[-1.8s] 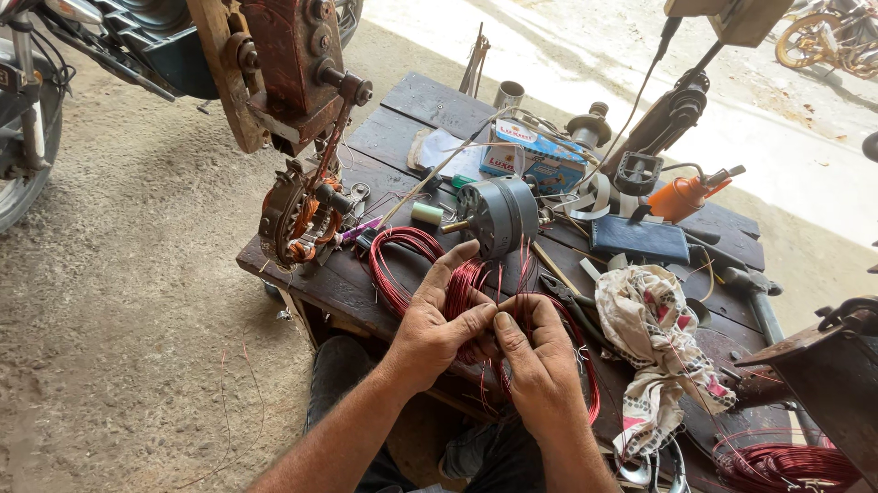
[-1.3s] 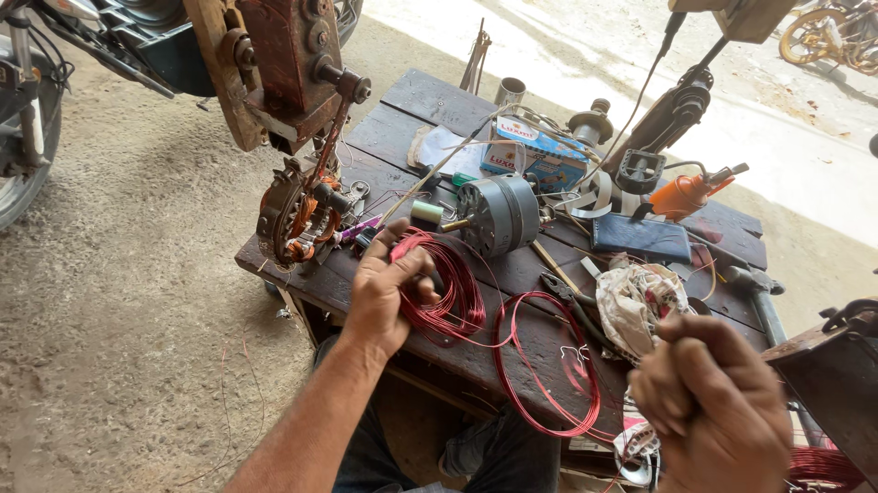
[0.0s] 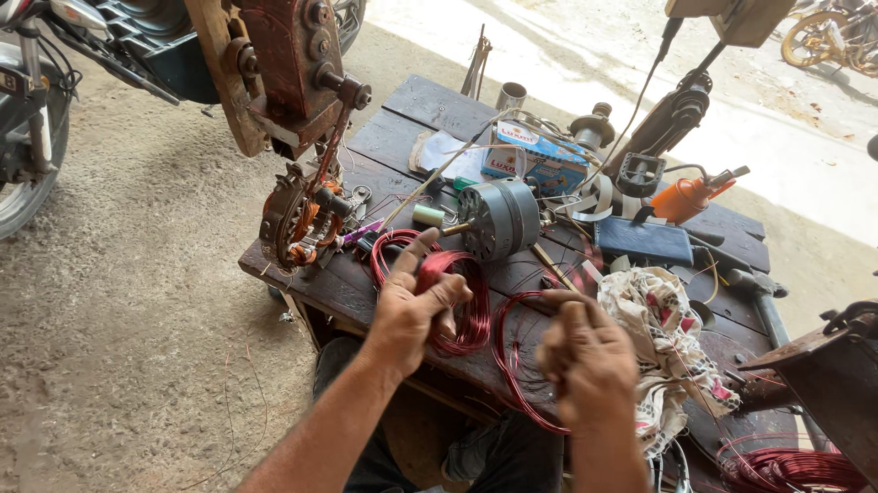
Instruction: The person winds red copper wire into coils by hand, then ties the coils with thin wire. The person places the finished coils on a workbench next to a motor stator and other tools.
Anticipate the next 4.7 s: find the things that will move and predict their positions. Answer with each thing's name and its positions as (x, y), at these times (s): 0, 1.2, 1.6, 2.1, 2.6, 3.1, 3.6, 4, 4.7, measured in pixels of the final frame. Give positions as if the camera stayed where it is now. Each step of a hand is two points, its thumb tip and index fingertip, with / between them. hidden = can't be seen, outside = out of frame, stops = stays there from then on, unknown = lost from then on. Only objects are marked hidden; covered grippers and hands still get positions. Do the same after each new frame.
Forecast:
thick red copper wire coil: (457, 301) (457, 299) (457, 301) (464, 311) (463, 300) (459, 299) (480, 303) (476, 311) (488, 341)
loose red copper wire coil: (583, 322) (725, 345) (723, 349) (551, 325) (532, 319) (528, 321) (506, 324) (509, 319) (502, 357)
left hand: (455, 278)/(436, 232) (445, 287)/(452, 239) (454, 288)/(464, 249) (472, 299)/(492, 261) (490, 312)/(463, 239) (470, 296)/(458, 237) (514, 329)/(510, 316) (496, 309)/(500, 306) (512, 336)/(518, 323)
right hand: (580, 306)/(553, 302) (868, 372)/(818, 384) (870, 374)/(831, 374) (548, 316)/(542, 316) (512, 311)/(508, 309) (513, 313)/(508, 306) (486, 344)/(489, 337) (464, 365)/(469, 350) (518, 314)/(511, 280)

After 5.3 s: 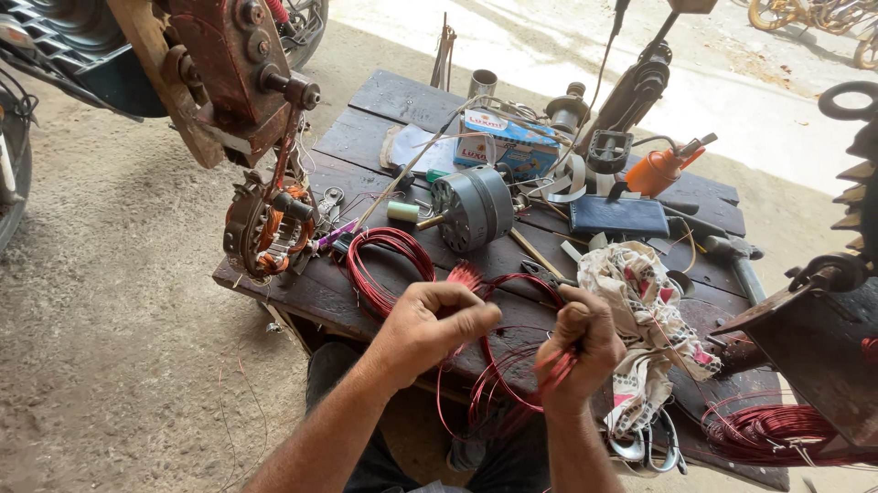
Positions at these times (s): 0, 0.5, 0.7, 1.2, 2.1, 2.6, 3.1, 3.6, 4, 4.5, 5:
thick red copper wire coil: (462, 308) (481, 314) (463, 321) (462, 317) (485, 322) (462, 308) (463, 308) (466, 307) (466, 320) stops
loose red copper wire coil: (514, 388) (525, 317) (501, 324) (500, 324) (537, 359) (510, 361) (509, 368) (509, 374) (521, 360) (520, 353) (523, 349)
short white tie wire: (557, 338) (557, 338) (557, 338) (546, 332) (521, 319) (466, 317) (458, 317) (460, 308) (471, 284) (470, 283) (465, 292)
left hand: (496, 320)/(497, 316) (498, 338)/(507, 331) (469, 325)/(480, 317) (478, 326)/(486, 319) (499, 335)/(498, 320) (448, 283)/(453, 287) (445, 293)/(448, 268) (453, 289)/(453, 289) (469, 301)/(469, 297) (476, 311)/(463, 305) (464, 316)/(461, 312)
right hand: (574, 296)/(569, 286) (523, 315)/(544, 279) (579, 321)/(580, 302) (547, 339)/(549, 325) (551, 319)/(534, 314) (483, 324)/(475, 316) (475, 322)/(470, 311) (475, 318)/(472, 307) (481, 293)/(481, 286) (475, 286)/(479, 276) (466, 269)/(475, 288)

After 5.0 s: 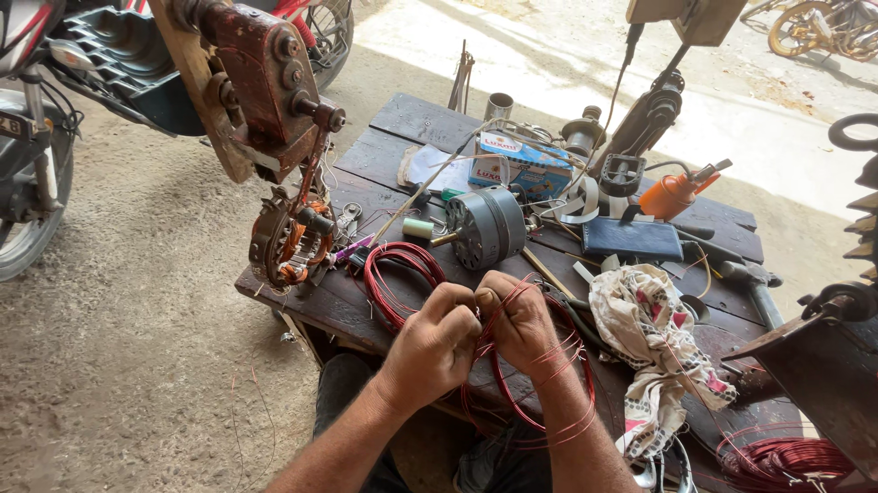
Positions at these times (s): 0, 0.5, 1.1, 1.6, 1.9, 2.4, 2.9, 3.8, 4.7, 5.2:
thick red copper wire coil: (477, 342) (428, 289) (416, 292) stops
loose red copper wire coil: (532, 370) (523, 379) (544, 367) (524, 357) (499, 310) (533, 322) (490, 349) (504, 355) (497, 350) (487, 369)
left hand: (475, 334)/(472, 330) (399, 231)/(393, 220) (525, 354)/(489, 278) (541, 419)/(521, 330) (478, 311)/(486, 294) (508, 349)/(533, 341) (486, 320)/(497, 308) (450, 297)/(472, 293) (447, 299)/(456, 323) (476, 302)/(474, 332)
right hand: (478, 289)/(486, 307) (515, 290)/(491, 250) (510, 267)/(512, 229) (460, 268)/(452, 265) (493, 298)/(473, 294) (542, 328)/(590, 267) (514, 349)/(514, 309) (596, 347)/(603, 354) (444, 413)/(451, 378) (511, 319)/(504, 295)

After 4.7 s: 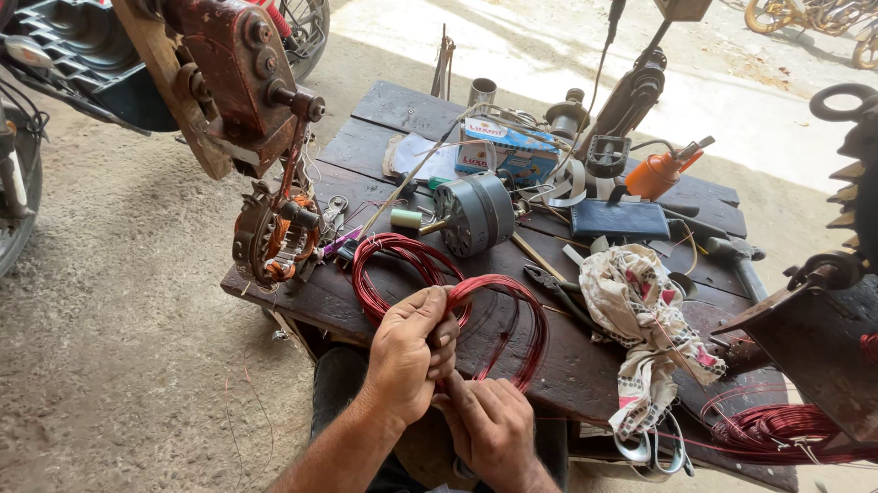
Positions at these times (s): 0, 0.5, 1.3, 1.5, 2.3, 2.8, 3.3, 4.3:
loose red copper wire coil: (490, 336) (481, 354) (492, 329) (490, 336) (478, 346) (472, 364) (474, 374) (474, 372)
short white tie wire: (439, 388) (442, 394) (434, 333) (435, 334) (438, 309) (477, 302) (471, 309) (468, 310)
left hand: (438, 288)/(449, 311) (467, 288)/(467, 319) (440, 340)/(430, 321) (438, 335)/(432, 316) (441, 317)/(434, 294) (463, 316)/(472, 293) (461, 320)/(481, 297) (452, 318)/(468, 306)
right hand: (441, 400)/(446, 365) (503, 304)/(495, 281) (554, 288)/(546, 277) (552, 289)/(544, 278) (541, 300)/(531, 292) (522, 312)/(511, 305) (516, 312)/(504, 309) (516, 311)/(502, 312)

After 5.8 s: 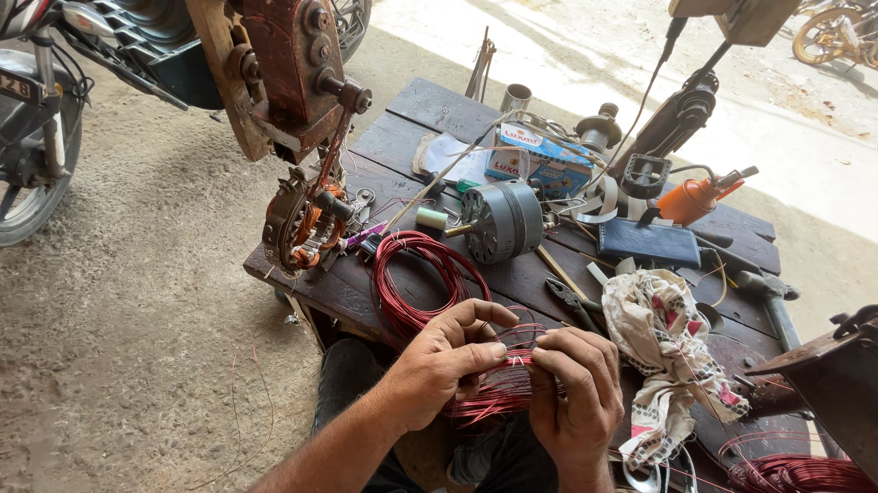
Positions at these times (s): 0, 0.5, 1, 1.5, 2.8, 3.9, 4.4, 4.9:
loose red copper wire coil: (501, 381) (504, 379) (506, 371) (512, 372) (508, 364) (509, 363) (507, 374) (510, 393)
short white tie wire: (516, 362) (519, 375) (518, 364) (514, 381) (530, 352) (535, 364) (521, 369) (533, 365)
left hand: (500, 348)/(515, 322) (497, 342)/(513, 322) (496, 357)/(501, 309) (496, 363)/(503, 306) (513, 353)/(513, 303) (495, 328)/(504, 322) (499, 340)/(522, 334) (516, 364)/(527, 354)
right hand: (527, 353)/(539, 349) (527, 359)/(544, 362) (521, 362)/(534, 350) (521, 392)/(509, 381) (537, 354)/(543, 348) (545, 383)/(545, 389) (520, 384)/(533, 383) (548, 359)/(558, 360)

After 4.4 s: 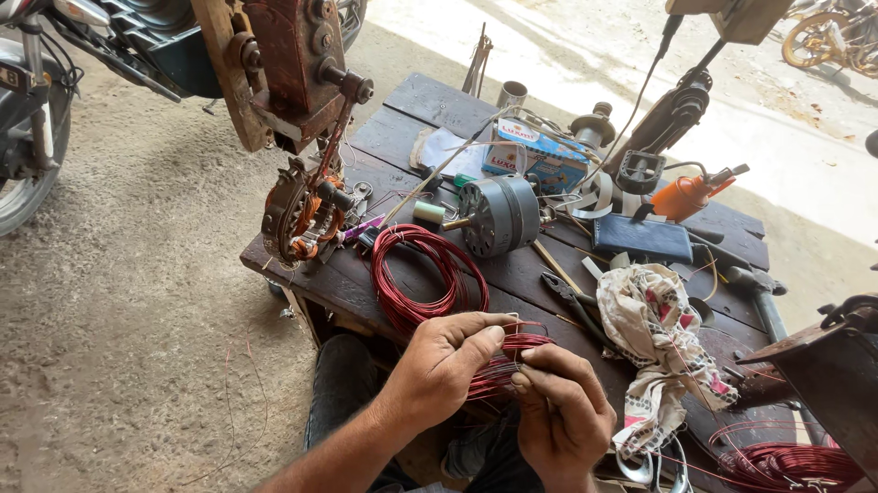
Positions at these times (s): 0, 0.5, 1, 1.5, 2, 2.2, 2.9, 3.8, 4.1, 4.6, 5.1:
loose red copper wire coil: (503, 363) (507, 381) (514, 387) (507, 374) (499, 382) (500, 378) (493, 369) (446, 298) (431, 284) (430, 289) (425, 293)
short white tie wire: (517, 359) (529, 354) (529, 366) (516, 358) (512, 355) (511, 351) (500, 345) (401, 231) (386, 235) hidden hidden
left hand: (497, 330)/(518, 325) (513, 353)/(524, 344) (522, 379)/(523, 355) (514, 363)/(512, 345) (505, 349)/(507, 339) (504, 353)/(508, 340) (496, 347)/(497, 332) (394, 239)/(399, 230) (391, 242)/(373, 220) (390, 256)/(374, 232) (395, 251)/(386, 235)
right hand: (516, 373)/(529, 372) (544, 348)/(554, 349) (527, 330)/(527, 346) (523, 368)/(512, 351) (521, 356)/(528, 328) (522, 348)/(518, 342) (505, 341)/(504, 326) (493, 287)/(492, 263) (472, 256)/(472, 238) (444, 271)/(472, 250) (437, 285)/(461, 264)

